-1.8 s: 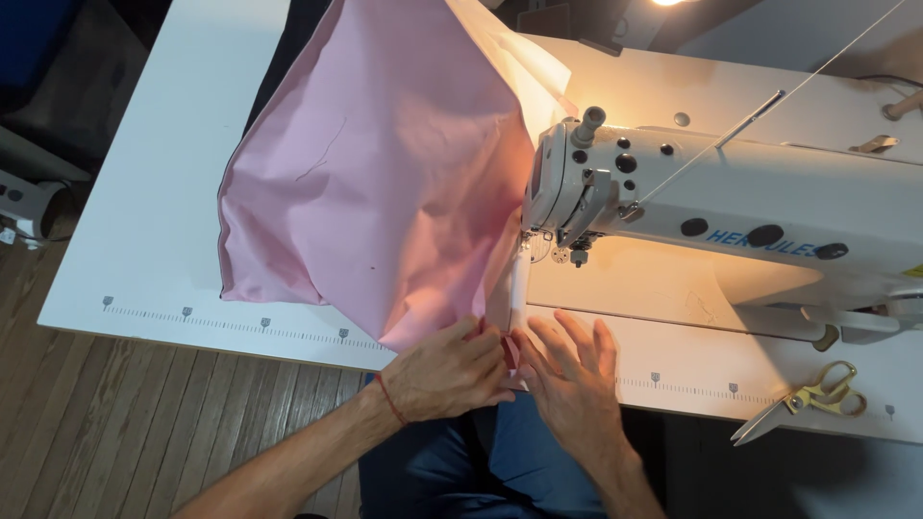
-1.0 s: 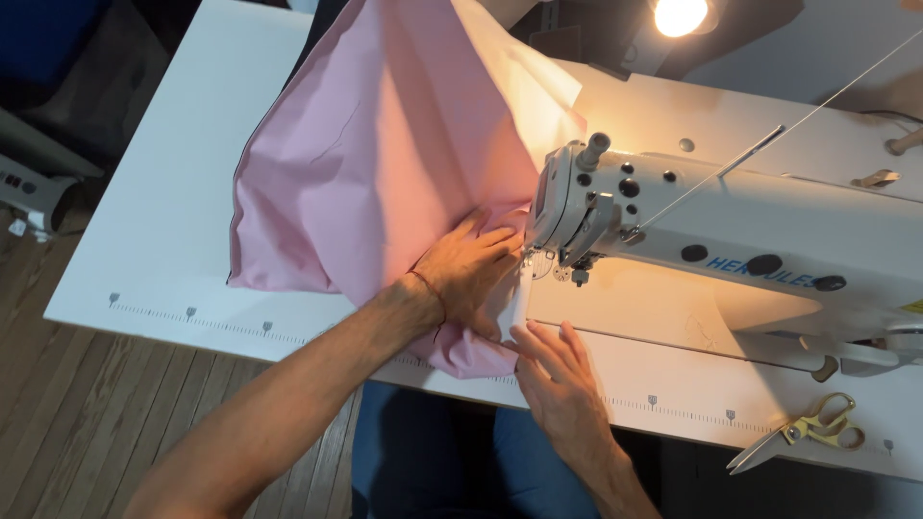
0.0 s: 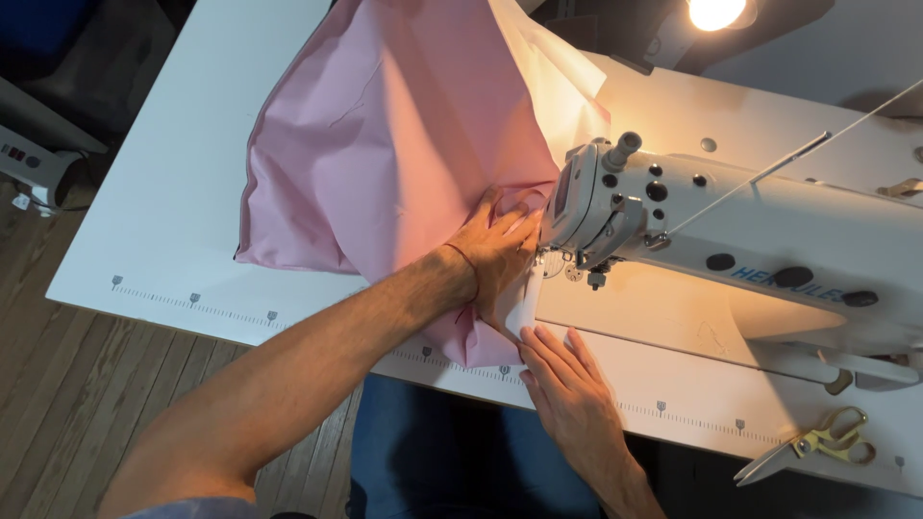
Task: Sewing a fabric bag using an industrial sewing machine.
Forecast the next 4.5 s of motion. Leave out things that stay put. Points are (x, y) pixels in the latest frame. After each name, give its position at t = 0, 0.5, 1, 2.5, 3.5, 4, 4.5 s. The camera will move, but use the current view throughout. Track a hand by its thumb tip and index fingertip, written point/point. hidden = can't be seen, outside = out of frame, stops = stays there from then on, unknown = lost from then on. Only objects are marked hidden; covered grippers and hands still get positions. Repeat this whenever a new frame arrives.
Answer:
left hand: (482, 329)/(531, 224) (488, 339)/(533, 224) (484, 343)/(534, 226) (533, 320)/(535, 220) (530, 288)/(532, 241) (532, 281)/(527, 234) (524, 285)/(536, 205)
right hand: (526, 378)/(523, 345) (519, 379)/(521, 347) (522, 385)/(522, 345) (517, 383)/(529, 338) (508, 383)/(524, 334) (506, 379)/(527, 324) (505, 363)/(529, 308)

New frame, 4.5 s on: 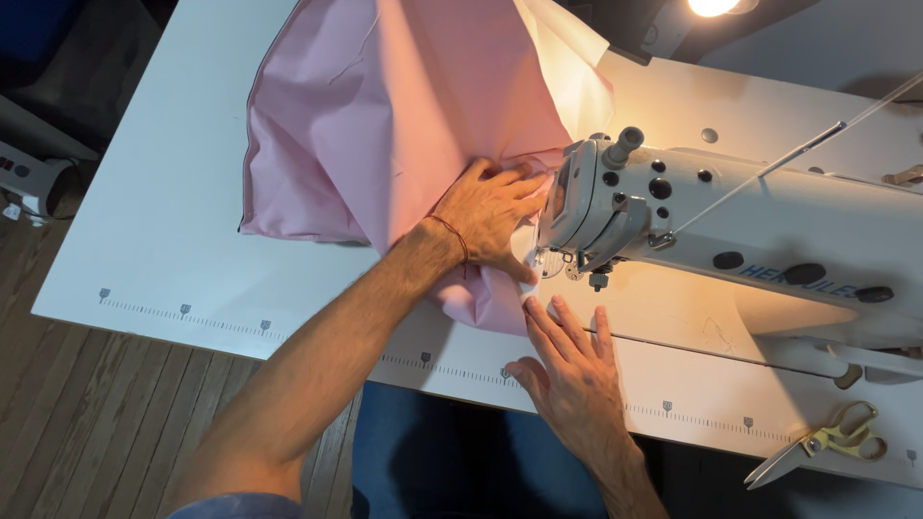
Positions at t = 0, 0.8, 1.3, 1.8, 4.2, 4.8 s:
pink, blue and white fabric bag: (415, 144) (420, 111) (411, 104) (385, 236) (264, 357) (285, 322)
left hand: (525, 287)/(537, 203) (506, 271)/(546, 221) (523, 338)/(506, 293) (533, 450)/(525, 423) (538, 418)/(527, 408) (496, 338)/(480, 335)
right hand: (507, 368)/(531, 311) (527, 342)/(540, 295) (531, 352)/(555, 291) (530, 328)/(554, 267) unknown

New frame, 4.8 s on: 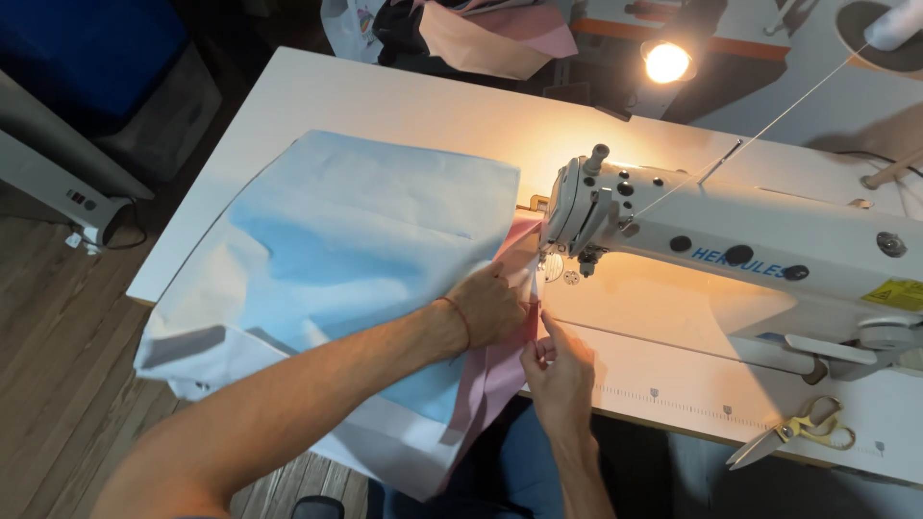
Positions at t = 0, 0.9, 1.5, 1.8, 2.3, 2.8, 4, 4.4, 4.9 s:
pink, blue and white fabric bag: (343, 296) (356, 270) (358, 257) (360, 256) (360, 251) (362, 245) (353, 247) (354, 250) (352, 261)
left hand: (507, 319)/(494, 318) (518, 290)/(516, 268) (513, 307)/(531, 249) (512, 303)/(530, 247) (512, 302)/(528, 245) (515, 291)/(535, 233) (515, 282)/(532, 244) (508, 306)/(526, 248) (499, 315)/(542, 227)
right hand: (524, 343)/(541, 311) (518, 340)/(529, 307) (518, 347)/(525, 309) (518, 345)/(526, 308) (521, 344)/(528, 310) (524, 333)/(530, 298) (518, 323)/(533, 292) (523, 328)/(534, 320) (520, 353)/(528, 331)

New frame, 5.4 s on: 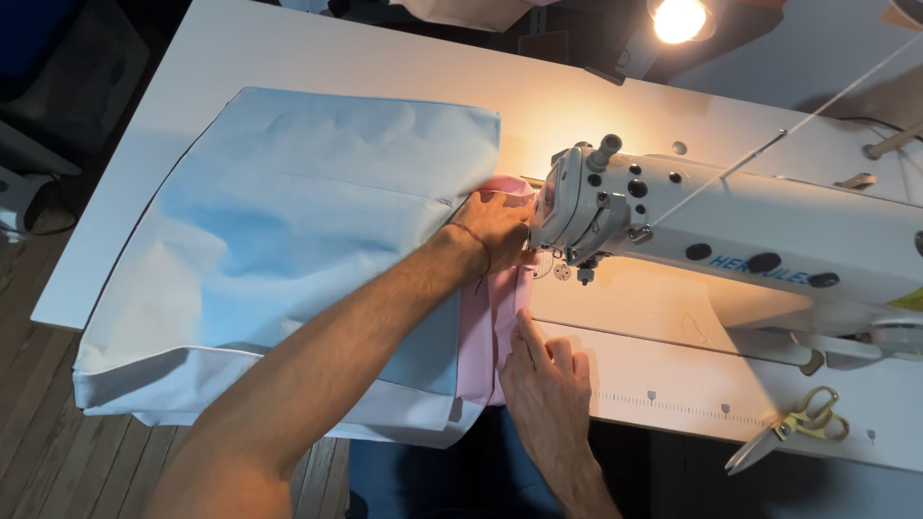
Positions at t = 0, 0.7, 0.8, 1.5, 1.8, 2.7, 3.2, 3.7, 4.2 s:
pink, blue and white fabric bag: (314, 264) (313, 252) (313, 255) (309, 245) (313, 253) (318, 286) (294, 380) (315, 308) (313, 295)
left hand: (519, 274)/(532, 218) (516, 263)/(521, 225) (517, 262)/(526, 223) (518, 256)/(527, 210) (519, 251)/(529, 203) (430, 439)/(427, 414) outside (486, 311)/(484, 250) (515, 305)/(546, 282)
right hand: (511, 361)/(520, 330) (512, 355)/(523, 324) (512, 355)/(522, 324) (516, 349)/(523, 311) (520, 346)/(526, 304) (521, 432)/(553, 386) (506, 439)/(546, 395) (518, 432)/(530, 382) (518, 426)/(530, 376)

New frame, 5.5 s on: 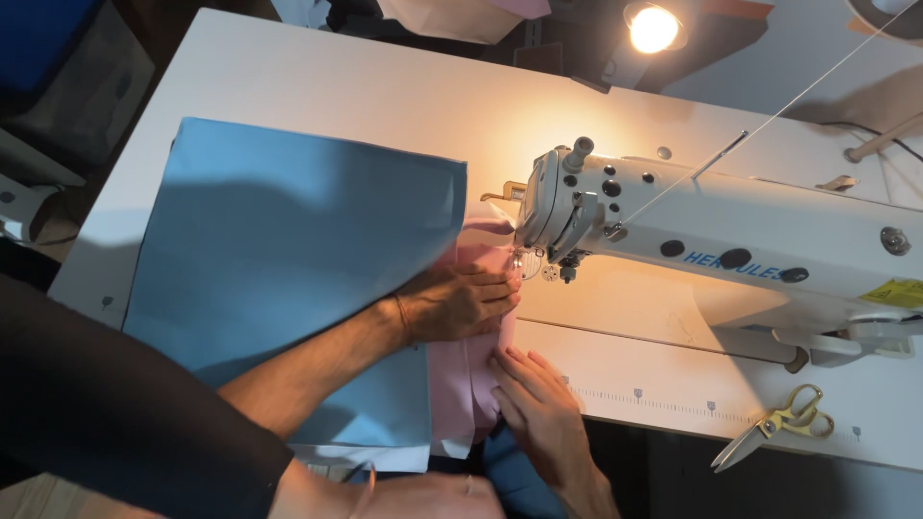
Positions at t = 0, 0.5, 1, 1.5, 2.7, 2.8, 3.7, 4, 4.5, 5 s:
pink, blue and white fabric bag: (320, 285) (328, 290) (326, 288) (328, 286) (321, 280) (322, 278) (322, 261) (321, 250) (324, 236) (321, 241)
left hand: (498, 329)/(516, 299) (509, 329)/(509, 288) (508, 330)/(518, 270) (509, 318)/(532, 259) (520, 311)/(539, 245) (519, 308)/(536, 245) (516, 279)/(541, 232) (513, 266)/(540, 220) (513, 245)/(536, 200) (488, 294)/(524, 237)
right hand: (496, 394)/(499, 361) (496, 393)/(505, 360) (501, 392)/(509, 358) (507, 383)/(514, 349) (509, 372)/(515, 336) (510, 370)/(515, 334) (514, 343)/(516, 306) (515, 330)/(519, 295) (516, 308)/(520, 274) (516, 345)/(536, 325)

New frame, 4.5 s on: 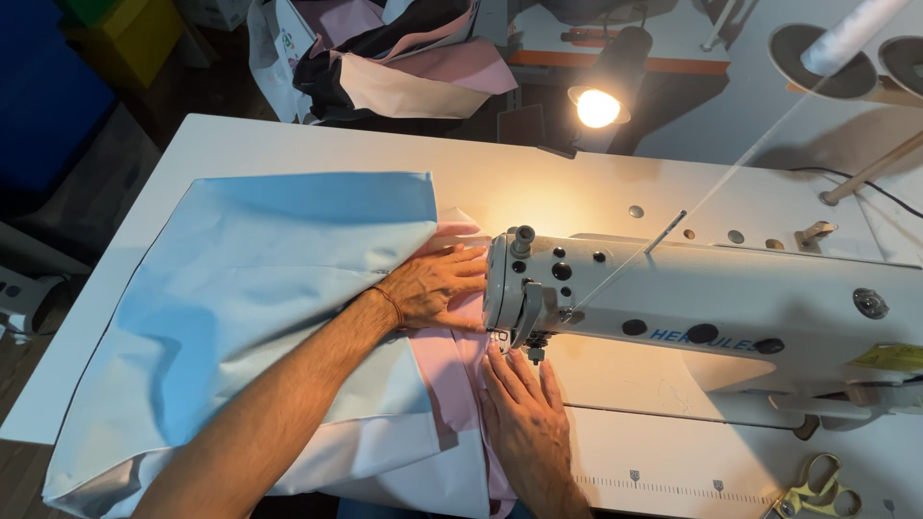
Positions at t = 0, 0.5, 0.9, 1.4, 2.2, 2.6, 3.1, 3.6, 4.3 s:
pink, blue and white fabric bag: (286, 334) (283, 340) (272, 366) (271, 381) (281, 339) (288, 336) (286, 328) (291, 315) (303, 284)
left hand: (479, 331)/(500, 284) (458, 381)/(493, 319) (417, 402)/(457, 367) (431, 427)/(415, 419) (455, 402)/(508, 318) (489, 395)/(494, 300) (489, 378)/(502, 282) (493, 364)/(500, 271) (478, 346)/(505, 250)
right hand: (485, 397)/(488, 360) (485, 439)/(505, 416) (485, 453)/(510, 440) (490, 479)/(497, 437) (482, 480)/(490, 446) (487, 480)/(494, 441) (488, 458)/(495, 418) (505, 452)/(496, 397) (501, 427)/(493, 372)

